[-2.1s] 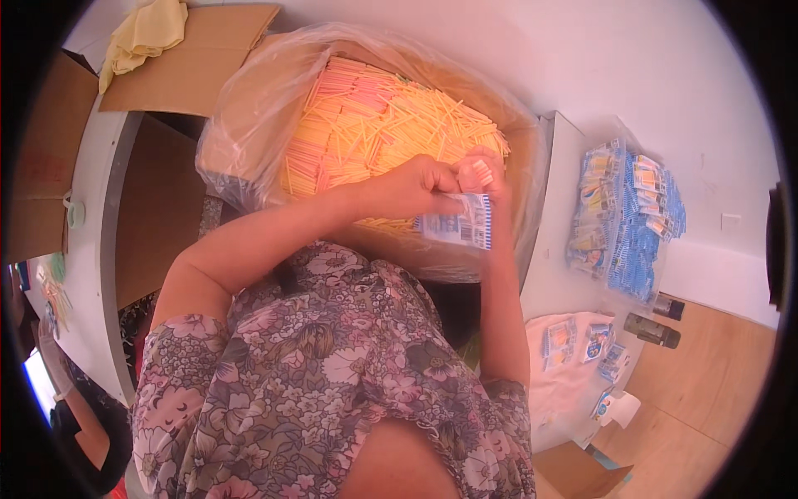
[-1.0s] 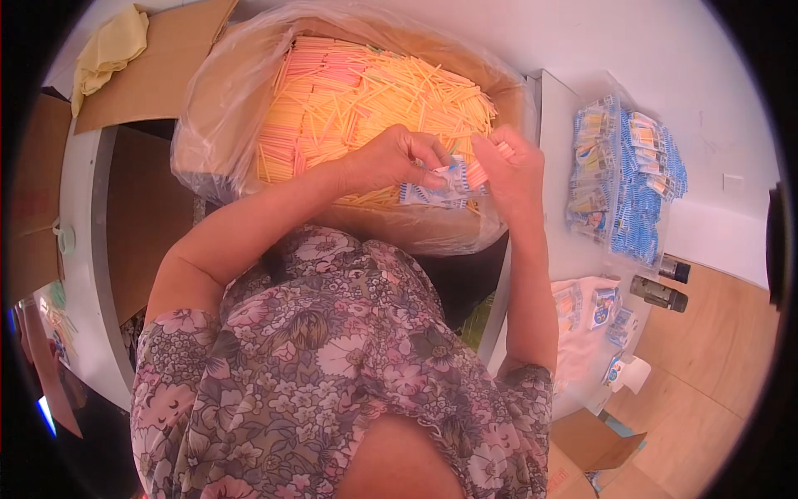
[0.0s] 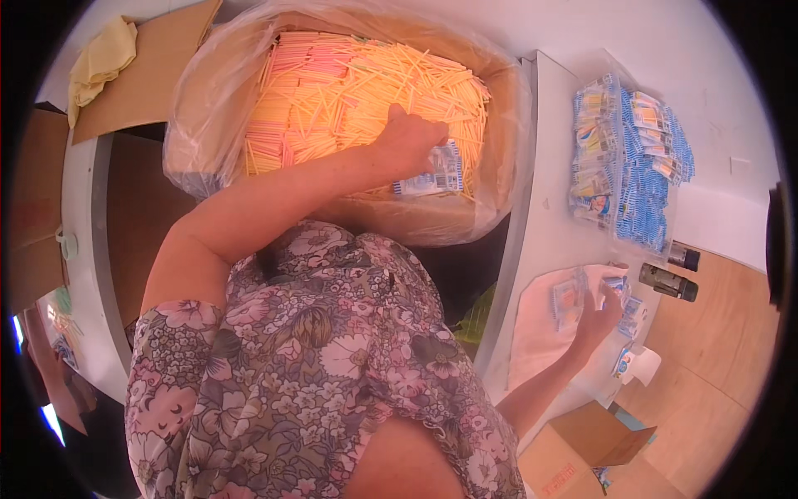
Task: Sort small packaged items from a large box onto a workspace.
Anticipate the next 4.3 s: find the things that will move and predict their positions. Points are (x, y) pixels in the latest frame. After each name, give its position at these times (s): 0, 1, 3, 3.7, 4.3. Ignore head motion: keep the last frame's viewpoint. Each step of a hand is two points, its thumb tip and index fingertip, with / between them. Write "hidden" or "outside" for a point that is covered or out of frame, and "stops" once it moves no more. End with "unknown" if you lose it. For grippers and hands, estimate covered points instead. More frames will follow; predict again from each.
blue and clear plastic packet: (428, 172) (391, 160) (373, 168) (376, 166) (377, 133)
bunch of pink sticks: hidden hidden (404, 118) (407, 122) (446, 132)
left hand: (426, 172)/(434, 149) (379, 156)/(377, 152) (378, 163)/(379, 162) (382, 164)/(385, 162) (377, 139)/(379, 135)
right hand: (591, 293)/(598, 289) (351, 70)/(355, 68) (394, 105)/(402, 113) (379, 123)/(399, 123) (438, 102)/(449, 114)

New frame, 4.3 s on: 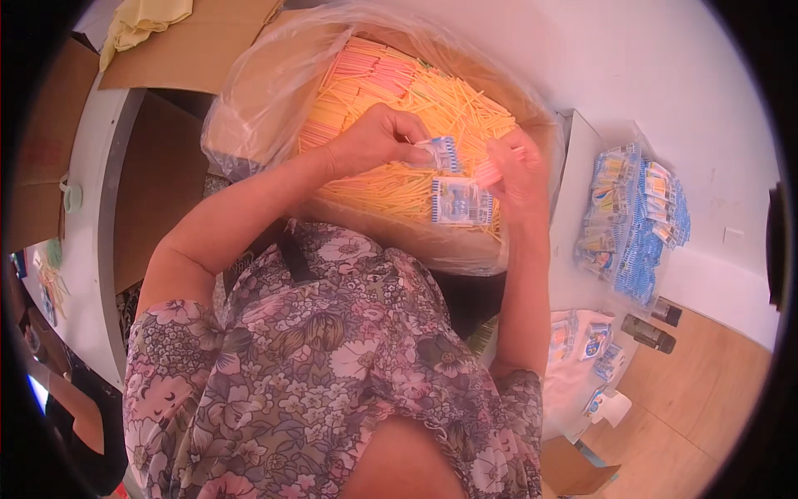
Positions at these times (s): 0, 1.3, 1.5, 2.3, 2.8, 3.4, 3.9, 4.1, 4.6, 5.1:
blue and clear plastic packet: (433, 156) (561, 292) (562, 340) (563, 337) hidden hidden hidden hidden hidden hidden
blue and clear plastic packet: (461, 202) (461, 202) (461, 202) (471, 196) (424, 177) (435, 161) (432, 143) (428, 156) (426, 156) (429, 163)
bunch of pink sticks: (494, 170) (553, 293) hidden hidden hidden hidden hidden hidden hidden hidden
bunch of pink sticks: hidden hidden hidden hidden hidden (411, 89) (430, 108) (438, 113) (495, 171) (474, 166)
left hand: (425, 160)/(427, 156) (459, 193)/(460, 173) (456, 191)/(460, 166) (473, 190)/(473, 185) (414, 177)/(414, 172) (418, 169)/(420, 161) (425, 151)/(431, 138) (425, 153)/(429, 141) (417, 147)/(420, 146) (419, 164)/(427, 159)
right hand: (493, 140)/(500, 154) (573, 286)/(578, 284) (577, 335)/(579, 334) (495, 202)/(503, 198) (402, 94)/(407, 89) (411, 87)/(416, 86) (418, 111)/(423, 111) (414, 111)/(427, 119) (501, 143)/(507, 158) (470, 133)/(482, 150)

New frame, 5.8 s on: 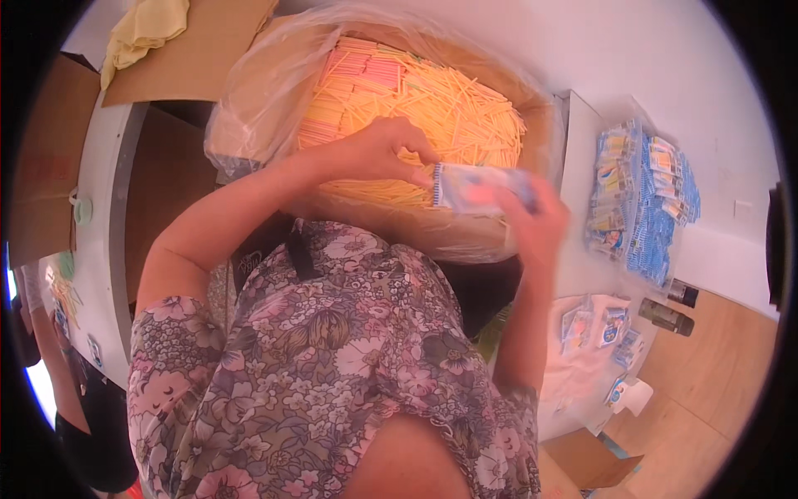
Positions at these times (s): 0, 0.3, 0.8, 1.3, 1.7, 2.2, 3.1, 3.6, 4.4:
blue and clear plastic packet: (483, 190) (585, 322) hidden hidden hidden hidden hidden hidden hidden
blue and clear plastic packet: (461, 191) (461, 191) (468, 185) (417, 156) (421, 144) (419, 127) (415, 141) stops
bunch of pink sticks: hidden hidden hidden hidden (389, 91) (415, 77) (491, 127) (479, 162) (439, 138)
left hand: (426, 182)/(436, 163) (454, 186)/(456, 164) (462, 163)/(463, 158) (413, 157)/(404, 154) (417, 155)/(416, 151) (416, 140)/(413, 134) (414, 139)/(417, 141) (414, 134)/(418, 137) (418, 137)/(424, 140)
right hand: (503, 195)/(513, 185) (596, 315)/(601, 310) (584, 275)/(591, 272) (413, 96)/(418, 93) (397, 88)/(400, 92) (408, 81)/(414, 85) (485, 102)/(486, 114) (470, 140)/(480, 147) (438, 111)/(452, 117)

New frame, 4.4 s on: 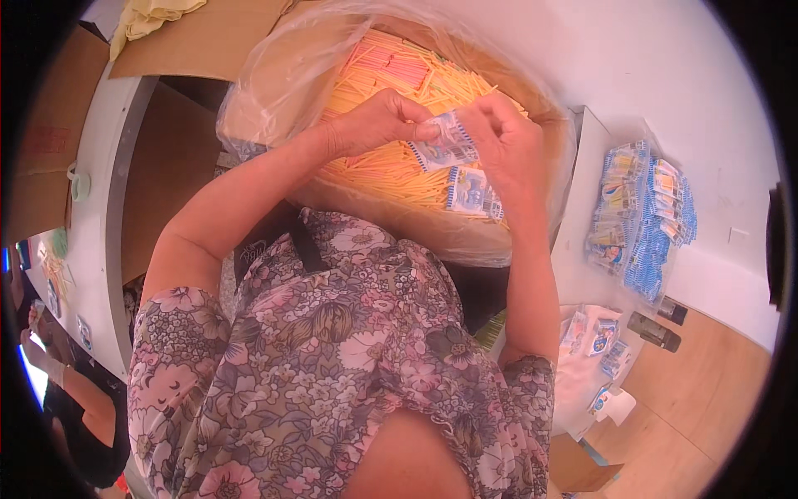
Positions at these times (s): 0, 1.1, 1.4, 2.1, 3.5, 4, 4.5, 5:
blue and clear plastic packet: (475, 193) (474, 191) (478, 179) (444, 161) (442, 145) (434, 152) stops
bunch of pink sticks: hidden hidden hidden (409, 89) (504, 141) (499, 178) (478, 152) (479, 138)
left hand: (435, 135)/(440, 138) (472, 171)/(473, 166) (460, 176)/(455, 170) (431, 169)/(423, 165) (434, 146)/(438, 142) (428, 140)/(431, 142) (433, 159)/(439, 154) (432, 158)/(439, 153)
right hand: (461, 114)/(472, 120) (584, 292)/(600, 286) (501, 177)/(501, 168) (418, 88)/(418, 91) (483, 130)/(491, 139) (503, 153)/(505, 164) (475, 125)/(479, 139) (469, 115)/(477, 131)

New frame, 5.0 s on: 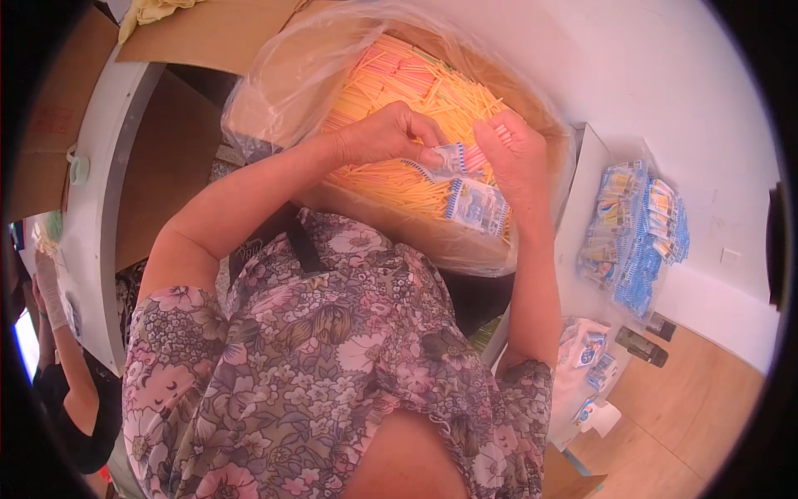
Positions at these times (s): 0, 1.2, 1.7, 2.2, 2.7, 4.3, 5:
blue and clear plastic packet: (439, 161) (565, 346) (551, 336) hidden hidden hidden hidden
blue and clear plastic packet: (476, 206) (476, 206) (487, 199) (449, 183) (423, 152) (423, 173) (477, 181)
bunch of pink sticks: (484, 148) (562, 348) hidden hidden hidden hidden hidden
bunch of pink sticks: hidden hidden hidden hidden hidden (492, 161) (516, 214)
left hand: (434, 165)/(441, 161) (463, 196)/(472, 173) (472, 167)/(472, 163) (440, 180)/(443, 172) (419, 161)/(418, 157) (423, 172)/(428, 167) (460, 166)/(460, 170)
right hand: (475, 126)/(481, 141) (578, 341)/(587, 332) (581, 345)/(591, 342) (495, 161)/(495, 157) (402, 80)/(407, 80) (480, 140)/(486, 153) (521, 180)/(521, 189)

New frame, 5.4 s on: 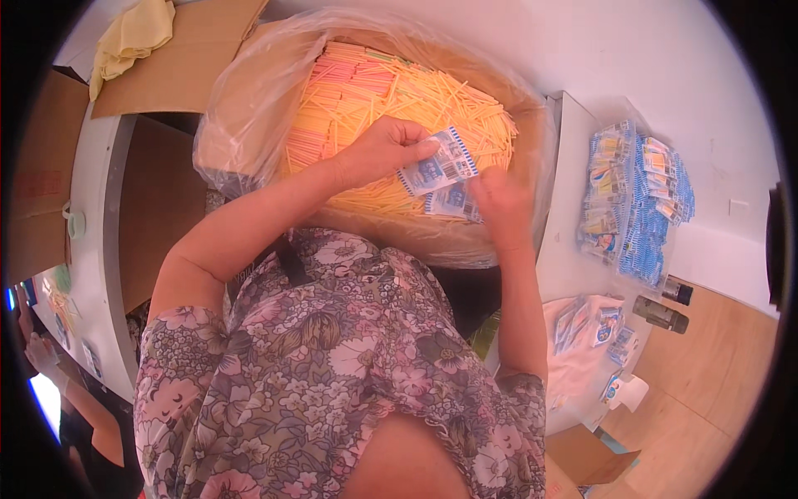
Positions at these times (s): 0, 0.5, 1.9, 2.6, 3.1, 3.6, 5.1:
blue and clear plastic packet: (438, 162) (437, 160) (446, 169) (441, 166) (442, 153) (525, 255) (572, 328)
bunch of pink sticks: (479, 188) (495, 190) (482, 172) (453, 163) (435, 161) (517, 257) (563, 322)
left hand: (435, 149)/(438, 156) (432, 148)/(431, 157) (434, 169)/(440, 166) (439, 154)/(443, 158) (435, 140)/(441, 148) (463, 228)/(477, 211) (556, 320)/(584, 310)
right hand: (475, 180)/(483, 181) (492, 166)/(493, 180) (469, 138)/(484, 157) (456, 131)/(465, 137) (448, 151)/(463, 124) (538, 255)/(554, 239) (559, 337)/(584, 333)

